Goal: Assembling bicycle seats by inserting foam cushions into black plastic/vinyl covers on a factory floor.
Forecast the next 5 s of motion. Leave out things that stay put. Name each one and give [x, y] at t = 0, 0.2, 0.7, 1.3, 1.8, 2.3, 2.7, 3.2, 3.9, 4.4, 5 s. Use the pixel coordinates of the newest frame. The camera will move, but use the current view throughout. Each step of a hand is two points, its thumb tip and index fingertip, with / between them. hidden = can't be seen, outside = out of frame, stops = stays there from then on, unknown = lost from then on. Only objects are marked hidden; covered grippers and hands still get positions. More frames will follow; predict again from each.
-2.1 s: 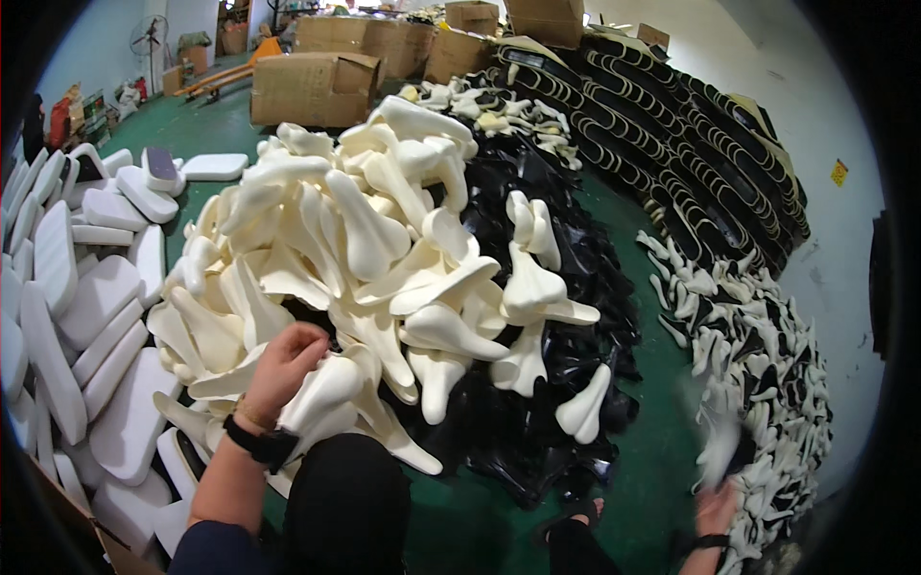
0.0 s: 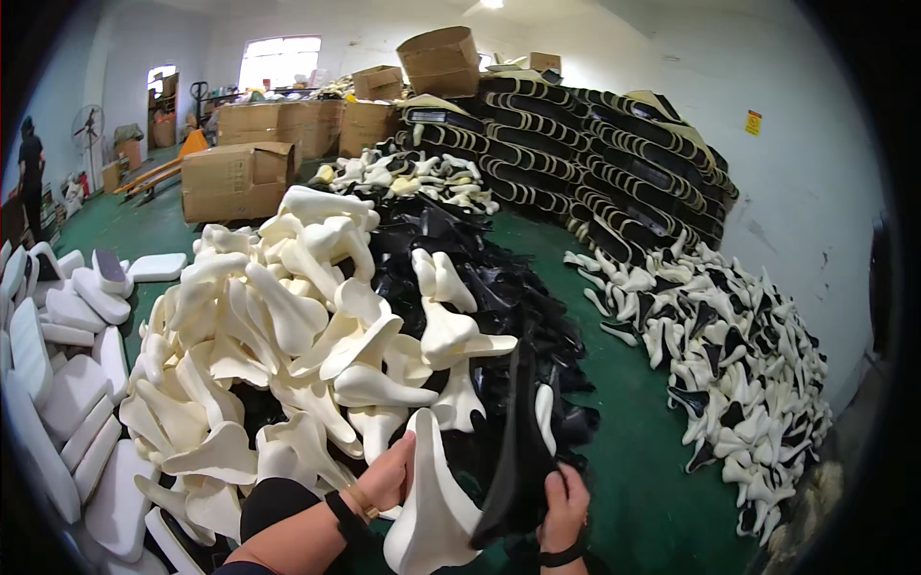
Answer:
white foam seat cushion: [429, 503] [420, 489] [414, 488] [433, 469] [408, 496] [410, 499] [408, 499] [410, 500] [398, 487] [408, 488] [422, 480]
black plastic seat shell: [518, 460] [465, 483] [454, 485] [463, 466] [439, 492] [441, 491] [437, 492] [435, 496] [430, 485] [437, 475] [454, 469]
left hand: [410, 432]/[438, 443] [402, 421]/[431, 427] [400, 424]/[434, 428] [408, 420]/[427, 427] [392, 421]/[432, 432] [395, 422]/[441, 443] [421, 441]/[437, 445] [429, 458]/[428, 451] [407, 440]/[414, 446] [412, 435]/[413, 432] [404, 416]/[389, 395]
right hand: [551, 477]/[550, 467] [507, 497]/[506, 489] [498, 499]/[499, 489] [506, 496]/[504, 487] [488, 502]/[491, 496] [487, 500]/[488, 492] [479, 499]/[483, 486] [476, 491]/[479, 481] [458, 511]/[488, 464] [465, 504]/[493, 466] [464, 509]/[459, 501]

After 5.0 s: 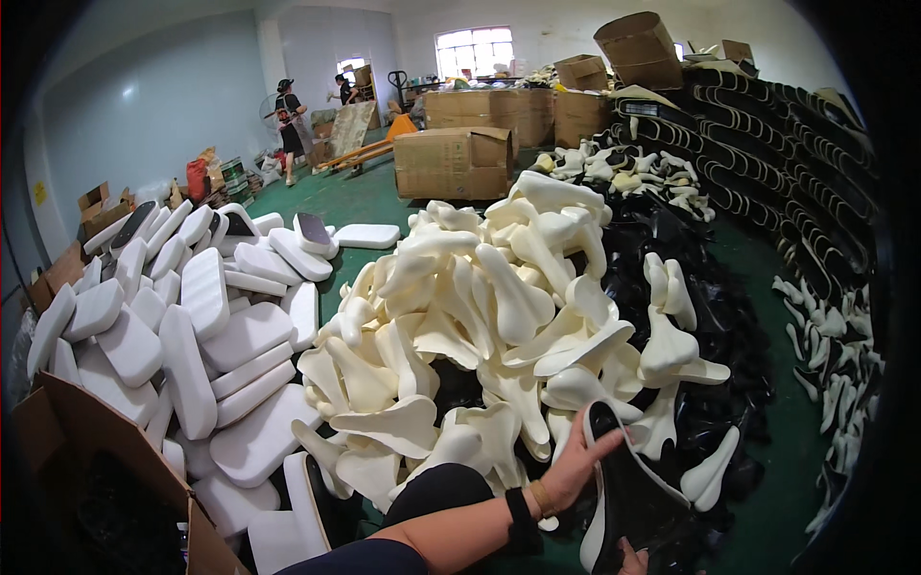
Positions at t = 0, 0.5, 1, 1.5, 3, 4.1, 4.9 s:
white foam seat cushion: hidden hidden hidden hidden [457, 387] [416, 392] [659, 475]
white foam seat cushion: hidden hidden hidden hidden [455, 456] [428, 456] [658, 524]
left hand: [616, 435]/[606, 408] [610, 427]/[602, 405] [592, 424]/[597, 410] [594, 419]/[600, 411] [420, 432]/[414, 422] [389, 423]/[398, 426] [607, 484]/[617, 511]

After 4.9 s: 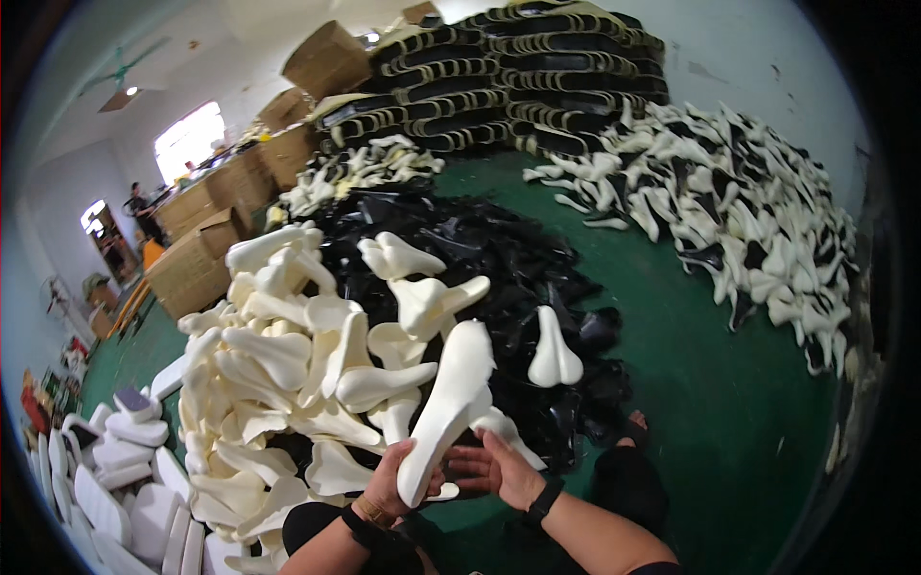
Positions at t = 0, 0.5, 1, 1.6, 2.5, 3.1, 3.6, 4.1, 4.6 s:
white foam seat cushion: [452, 402] [477, 420] [376, 420] [413, 427] [406, 427] [398, 433] [441, 452] [438, 473] [434, 479]
black plastic seat shell: hidden hidden hidden hidden hidden [548, 391] [473, 443] [468, 449] [456, 460]
white foam seat cushion: [504, 433] [518, 467] [508, 442] [509, 431] [466, 491] stops
left hand: [405, 440]/[451, 450] [421, 463]/[429, 411] [357, 416]/[360, 414] [405, 410]/[404, 405] [361, 404]/[368, 397] [355, 402]/[373, 393] [403, 412]/[430, 405] [414, 414]/[443, 404] [446, 426]/[432, 412]
right hand: [485, 436]/[471, 433] [519, 414]/[512, 413] [533, 433]/[537, 425] [507, 471]/[512, 474] [500, 494]/[508, 481] [574, 403]/[574, 381] [516, 436]/[514, 426] [503, 440]/[501, 430] [493, 447]/[492, 437]

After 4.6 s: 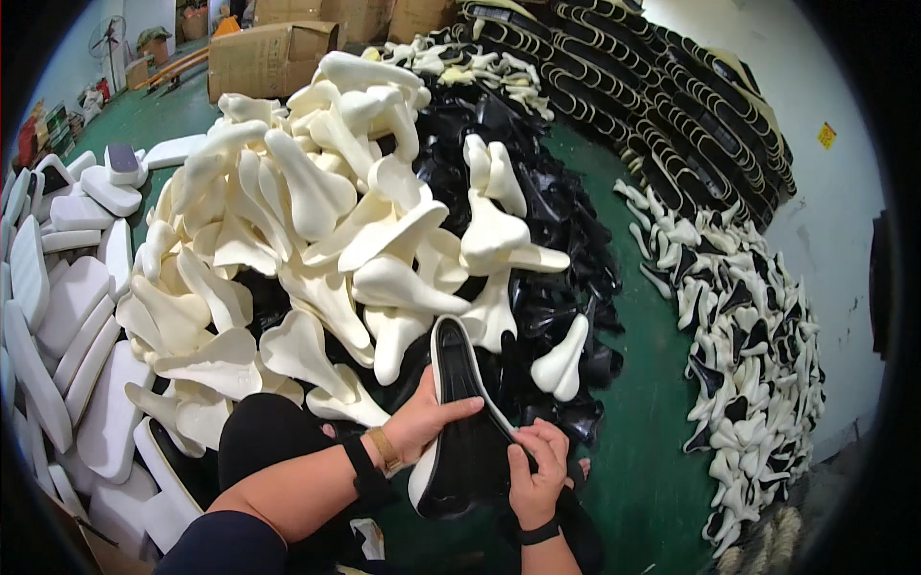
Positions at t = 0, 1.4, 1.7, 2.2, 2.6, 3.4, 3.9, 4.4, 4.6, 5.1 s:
white foam seat cushion: [430, 446] [418, 452] [417, 452] [725, 369] hidden hidden hidden hidden hidden hidden
black plastic seat shell: [466, 438] [457, 442] [455, 441] [732, 375] hidden hidden hidden hidden hidden hidden
white foam seat cushion: [418, 448] [418, 448] [418, 448] [418, 448] [418, 448] [491, 395] [447, 410] [445, 385] [445, 383] [459, 400]
black plastic seat shell: [487, 447] [487, 447] [487, 447] [487, 447] [487, 447] [487, 447] [487, 447] [518, 412] [571, 393] [502, 386]
left hand: [482, 401]/[463, 370] [430, 344]/[430, 335] [427, 343]/[427, 322] [446, 360]/[446, 340] [452, 358]/[456, 345] [464, 403]/[474, 363] [467, 384]/[439, 374] [450, 352]/[443, 342] [432, 342]/[445, 346] [439, 351]/[461, 350]
right hand: [511, 447]/[517, 436] [504, 467]/[503, 433] [503, 468]/[501, 436] [720, 451]/[712, 441] [473, 433]/[484, 421] [533, 387]/[507, 390] [475, 484]/[478, 477] [534, 430]/[539, 418] [593, 420]/[583, 403] [502, 463]/[514, 438]

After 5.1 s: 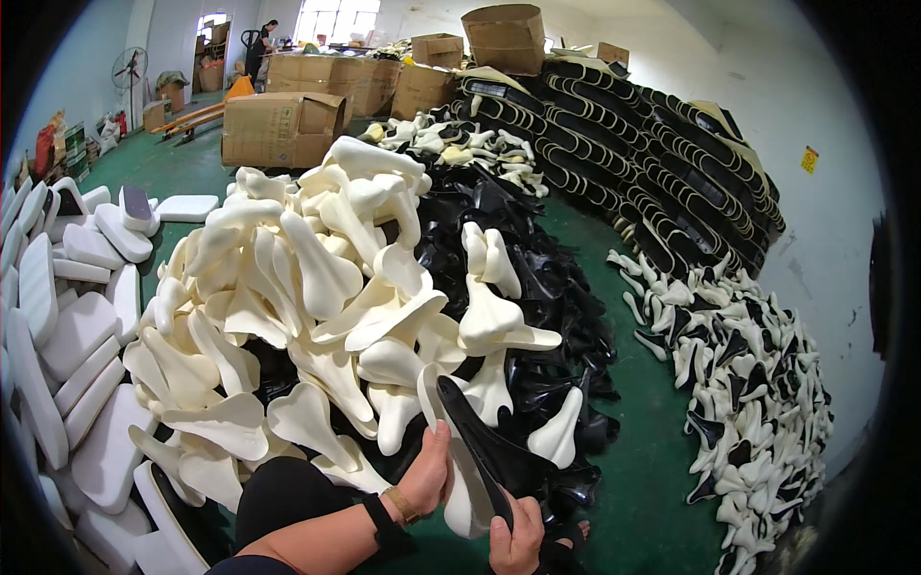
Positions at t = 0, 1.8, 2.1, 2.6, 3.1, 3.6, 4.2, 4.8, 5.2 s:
white foam seat cushion: [458, 467] [453, 463] [462, 450] [453, 457] [449, 466] [453, 466] [442, 481] [460, 485] [465, 488]
black plastic seat shell: [497, 453] [483, 455] [475, 453] [467, 454] [453, 458] [457, 461] [454, 467] [477, 475] [469, 476]
left hand: [438, 423]/[459, 422] [439, 429]/[456, 429] [448, 435]/[452, 424] [435, 445]/[452, 448] [426, 442]/[443, 436] [433, 444]/[445, 434] [400, 399]/[395, 376] [422, 423]/[405, 378] [406, 414]/[384, 377]
right hand: [498, 519]/[508, 498] [459, 511]/[469, 482] [441, 509]/[453, 479] [439, 510]/[445, 481] [498, 492]/[503, 473] [474, 497]/[466, 479] [485, 504]/[476, 488] [504, 505]/[505, 485] [496, 506]/[495, 487]

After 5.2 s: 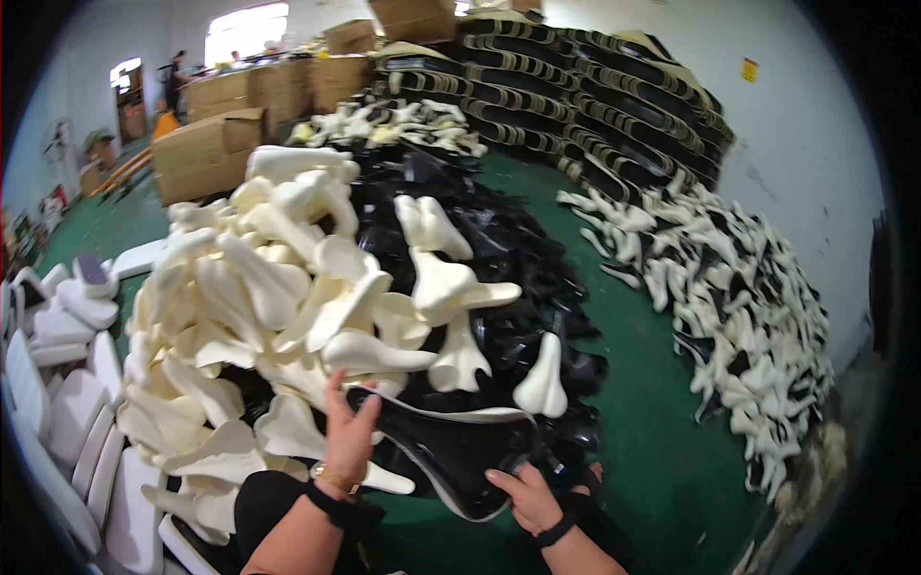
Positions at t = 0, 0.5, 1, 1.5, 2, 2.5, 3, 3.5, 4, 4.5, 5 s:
white foam seat cushion: [439, 463] [447, 461] [467, 463] [447, 462] [449, 463] [447, 465] [446, 455] [441, 457] [446, 456] [444, 443] [447, 446]
black plastic seat shell: [453, 448] [456, 453] [476, 456] [455, 456] [455, 459] [453, 459] [453, 450] [448, 451] [452, 454] [443, 468] [444, 470]
left hand: [376, 400]/[348, 369] [371, 399]/[353, 376] [415, 431]/[414, 416] [449, 468]/[445, 443] [438, 475]/[436, 440] [437, 469]/[434, 440] [434, 458]/[427, 430] [434, 460]/[427, 433] [434, 452]/[435, 440] [374, 399]/[372, 376] [374, 403]/[376, 386]
right hand: [491, 473]/[486, 454] [526, 444]/[519, 436] [543, 442]/[538, 437] [504, 456]/[513, 440] [496, 466]/[506, 432] [494, 467]/[504, 434] [507, 456]/[518, 427] [500, 460]/[502, 443] [495, 468]/[503, 444] [499, 475]/[500, 446] [497, 478]/[499, 450]

